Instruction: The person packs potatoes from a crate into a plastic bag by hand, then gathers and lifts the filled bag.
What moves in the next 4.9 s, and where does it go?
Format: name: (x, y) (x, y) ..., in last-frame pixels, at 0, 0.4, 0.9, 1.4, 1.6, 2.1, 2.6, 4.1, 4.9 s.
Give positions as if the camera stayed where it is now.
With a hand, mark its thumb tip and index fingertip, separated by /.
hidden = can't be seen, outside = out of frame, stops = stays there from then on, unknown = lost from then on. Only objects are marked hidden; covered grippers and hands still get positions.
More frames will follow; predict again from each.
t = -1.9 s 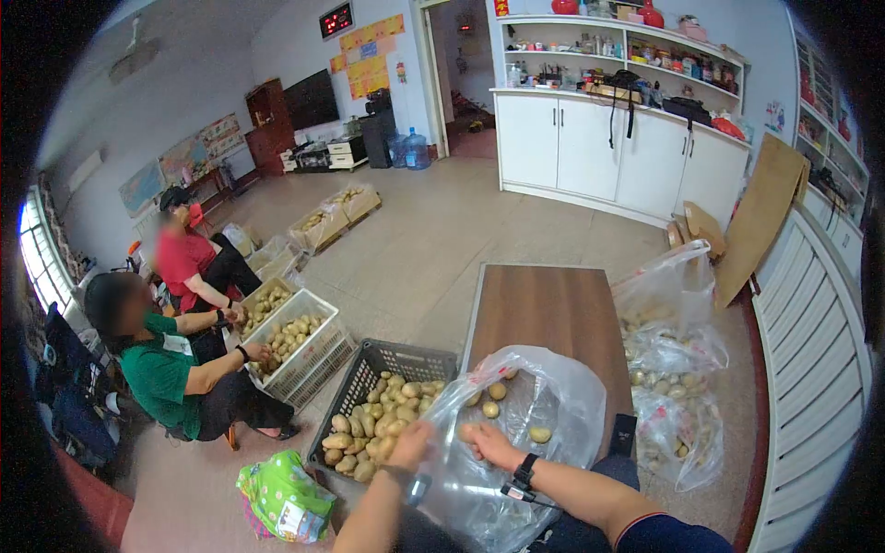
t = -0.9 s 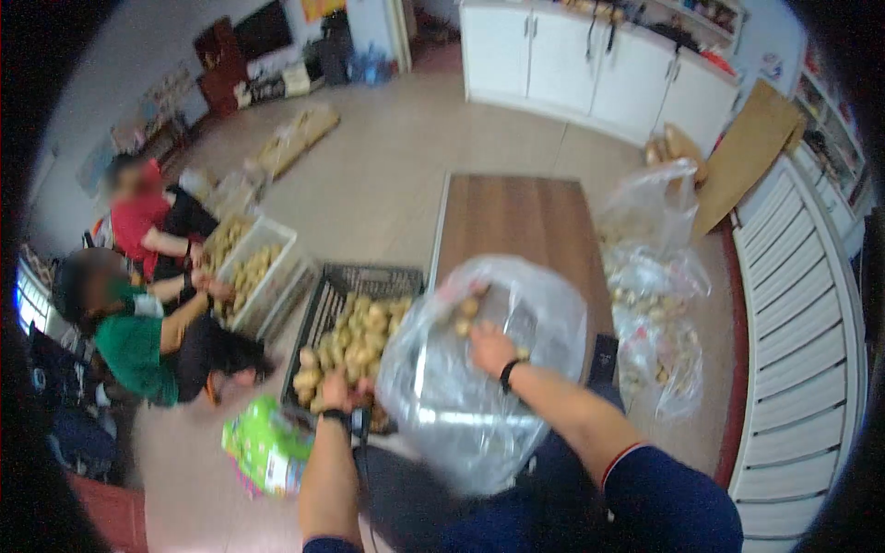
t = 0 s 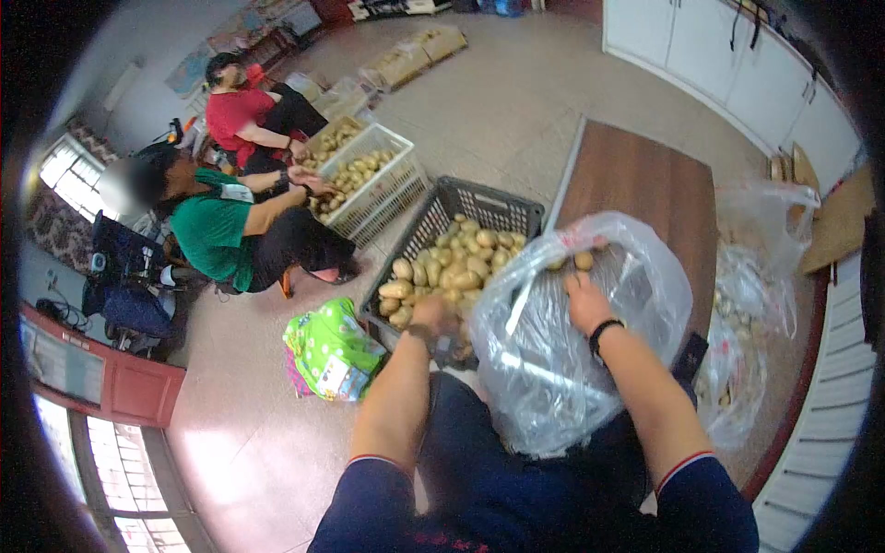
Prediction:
yellow potato: (568, 285) (569, 309) (546, 307) (501, 311) (475, 294) hidden hidden hidden hidden
yellow potato: (617, 324) (617, 324) (617, 324) (617, 324) (617, 324) (608, 323) (597, 327) (470, 290) hidden
left hand: (449, 308)/(441, 307) (447, 317)/(439, 317) (474, 282)/(476, 284) (501, 291)/(505, 296) (469, 280)/(477, 279) (442, 296)/(442, 289) (440, 310)/(430, 301) (461, 279)/(466, 278) (482, 294)/(486, 298)
right hand: (576, 292)/(572, 282) (580, 315)/(575, 306) (545, 308)/(550, 302) (518, 312)/(519, 297) (557, 319)/(562, 301) (606, 333)/(608, 312) (594, 331)/(595, 312) (553, 343)/(567, 329) (583, 370)/(589, 366)

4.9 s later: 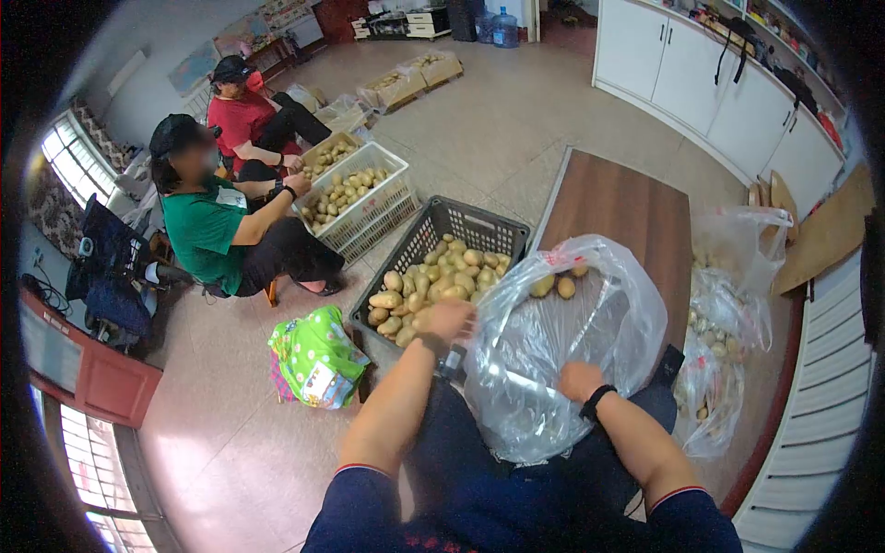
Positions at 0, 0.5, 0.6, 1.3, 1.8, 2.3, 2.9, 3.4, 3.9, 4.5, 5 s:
large yellow potato: (542, 286) (542, 286) (542, 286) (537, 301) (530, 297) (540, 328) (541, 345) (489, 341) (462, 314) (437, 305) hidden
small yellow potato: (566, 288) (566, 288) (566, 288) (566, 288) (566, 288) (566, 288) (566, 288) (566, 288) (566, 288) (567, 318) (568, 344)
left hand: (472, 304)/(475, 308) (498, 316)/(498, 317) (496, 315)/(495, 315) (498, 302)/(499, 304) (499, 303)/(499, 308) (500, 304)/(500, 309) (504, 308)/(506, 310) (507, 300)/(511, 308) (476, 283)/(486, 290) (424, 280)/(435, 288) (408, 290)/(413, 291)
right hand: (564, 378)/(570, 376) (555, 412)/(563, 405) (549, 405)/(562, 398) (541, 310)/(555, 284) (533, 311)/(551, 282) (545, 338)/(558, 309) (551, 350)/(549, 321) (517, 304)/(506, 321) (515, 319)/(518, 313) (570, 347)/(569, 327) (571, 352)/(569, 337)

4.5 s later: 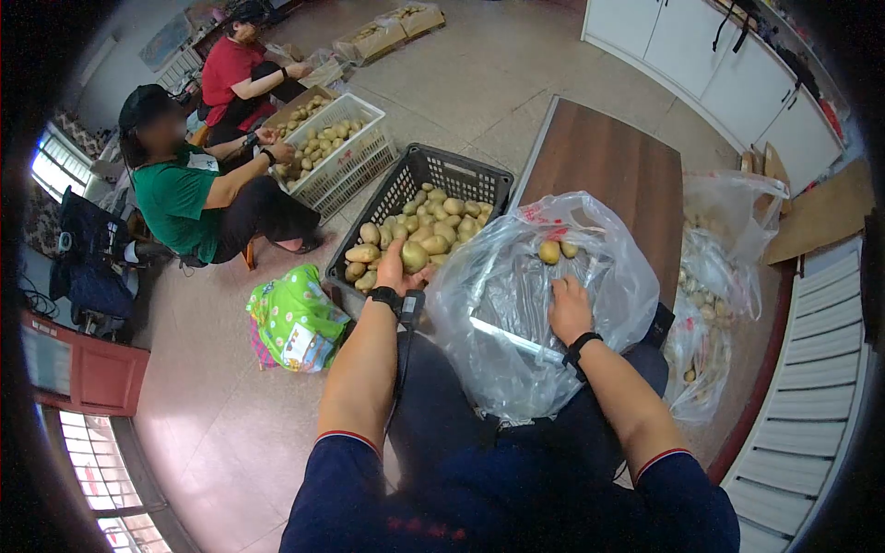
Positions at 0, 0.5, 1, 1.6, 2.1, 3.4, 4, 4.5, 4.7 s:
small yellow potato: (553, 292) (551, 298) (560, 295) (477, 274) hidden hidden hidden hidden hidden
golden oval potato: (549, 252) (549, 252) (549, 252) (549, 252) (549, 251) (551, 274) (540, 279) (488, 279) (482, 274)
left hand: (400, 231)/(413, 238) (384, 241)/(390, 242) (394, 245)/(399, 252) (481, 247)/(488, 256) (412, 240)/(415, 240) (485, 257)/(485, 260) (489, 257)/(488, 261) (489, 252)/(497, 265) (481, 249)/(489, 261)
right hand: (557, 300)/(556, 279) (558, 305)/(557, 290) (548, 297)/(555, 287) (487, 262)/(485, 259) (553, 260)/(562, 241) (551, 282)/(551, 259) (537, 289)/(543, 266) (495, 262)/(490, 267) (498, 264)/(491, 265)

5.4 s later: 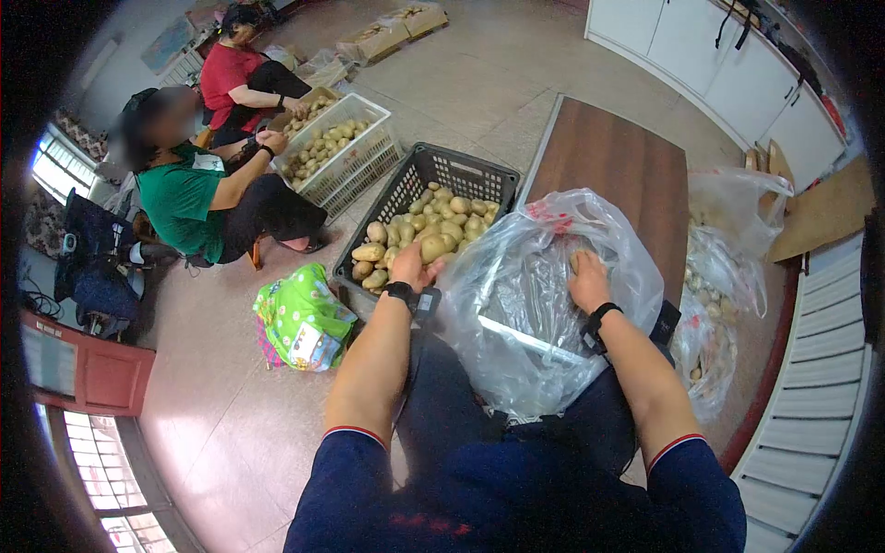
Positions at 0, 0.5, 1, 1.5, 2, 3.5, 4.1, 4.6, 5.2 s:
clear plastic bag: (548, 301) (548, 301) (548, 301) (548, 301) (548, 301) (547, 307) (541, 301) (517, 281) (502, 233)
oblong yellow potato: (577, 261) (560, 266) (541, 272) (521, 278) (464, 271) hidden hidden hidden hidden
left hand: (417, 235)/(425, 235) (405, 242)/(410, 240) (425, 244)/(430, 244) (467, 243)/(471, 249) (467, 247)/(475, 258) (462, 288)/(445, 283) (524, 256)/(531, 258) (547, 272)/(533, 239) (502, 273)/(521, 283)
right hand: (576, 273)/(579, 249) (574, 272)/(574, 253) (567, 296)/(563, 279) (518, 280)/(519, 265) (484, 275)/(481, 268) (631, 296)/(650, 275) (587, 268)/(586, 267) (581, 238)/(572, 214) (551, 217)/(526, 185)

